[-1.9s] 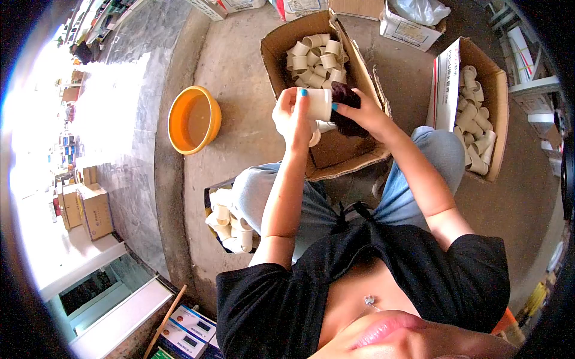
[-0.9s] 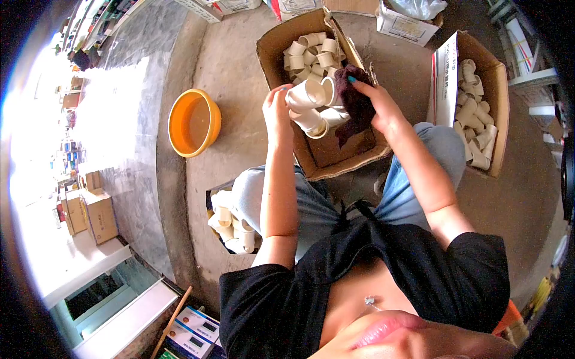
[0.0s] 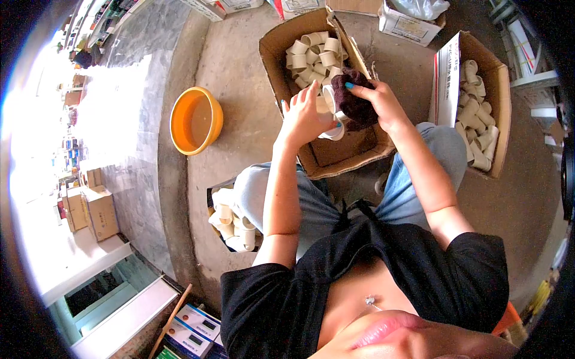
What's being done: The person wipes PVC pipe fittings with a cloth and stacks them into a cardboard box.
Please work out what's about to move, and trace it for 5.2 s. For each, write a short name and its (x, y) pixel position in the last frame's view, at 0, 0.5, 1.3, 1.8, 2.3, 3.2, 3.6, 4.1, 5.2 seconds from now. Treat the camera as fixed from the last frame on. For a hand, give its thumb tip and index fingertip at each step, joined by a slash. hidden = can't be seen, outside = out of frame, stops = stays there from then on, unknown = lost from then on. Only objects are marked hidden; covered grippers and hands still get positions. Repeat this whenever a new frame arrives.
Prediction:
white PVC pipe fitting: (329, 111) (333, 109) (346, 119) (337, 116) (338, 108) (339, 105) (316, 101) (323, 113) (328, 109)
dark maroon cloth: (354, 99) (345, 89) (345, 98) (345, 89) (356, 106) (363, 117) (343, 101) (329, 100) (346, 108)
left hand: (332, 120)/(318, 89) (344, 109)/(327, 89) (355, 125)/(343, 106) (345, 112)/(328, 99) (342, 113)/(333, 103) (345, 119)/(344, 110) (334, 112)/(337, 104) (328, 108)/(328, 101) (341, 117)/(338, 114)
right hand: (350, 87)/(344, 86) (352, 84)/(357, 60) (342, 91)/(340, 90) (344, 94)/(342, 84) (353, 80)/(351, 77) (343, 83)/(340, 84) (339, 94)/(335, 82) (331, 102)/(325, 87) (339, 87)/(340, 84)

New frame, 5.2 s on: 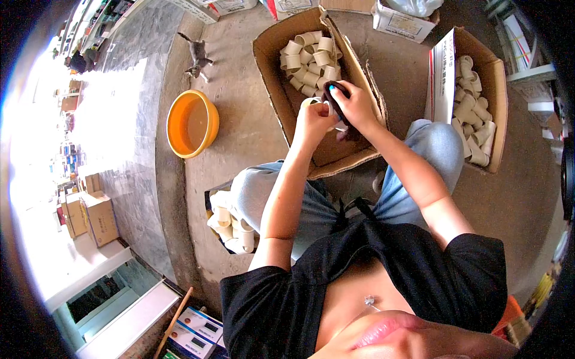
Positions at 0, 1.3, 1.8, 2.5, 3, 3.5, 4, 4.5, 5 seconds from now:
white PVC pipe fitting: (322, 109) (316, 108) (335, 105) (322, 94) (302, 103) (337, 104) (308, 103) (320, 109) (323, 99)
dark maroon cloth: (340, 108) (328, 100) (357, 121) (350, 115) (325, 94) (370, 134) (331, 99) (355, 143) (358, 115)
left hand: (335, 117)/(332, 114) (327, 110)/(329, 104) (343, 120)/(343, 110) (335, 112)/(335, 110) (326, 98)/(329, 93) (351, 121)/(352, 115) (334, 107)/(339, 106) (335, 111)/(338, 103) (345, 119)/(346, 116)
right hand: (333, 87)/(334, 84) (326, 102)/(325, 89) (334, 82)/(328, 92) (333, 82)/(333, 82) (323, 100)/(323, 84) (338, 86)/(340, 92) (330, 96)/(330, 86) (328, 100)/(330, 95) (337, 80)/(336, 86)

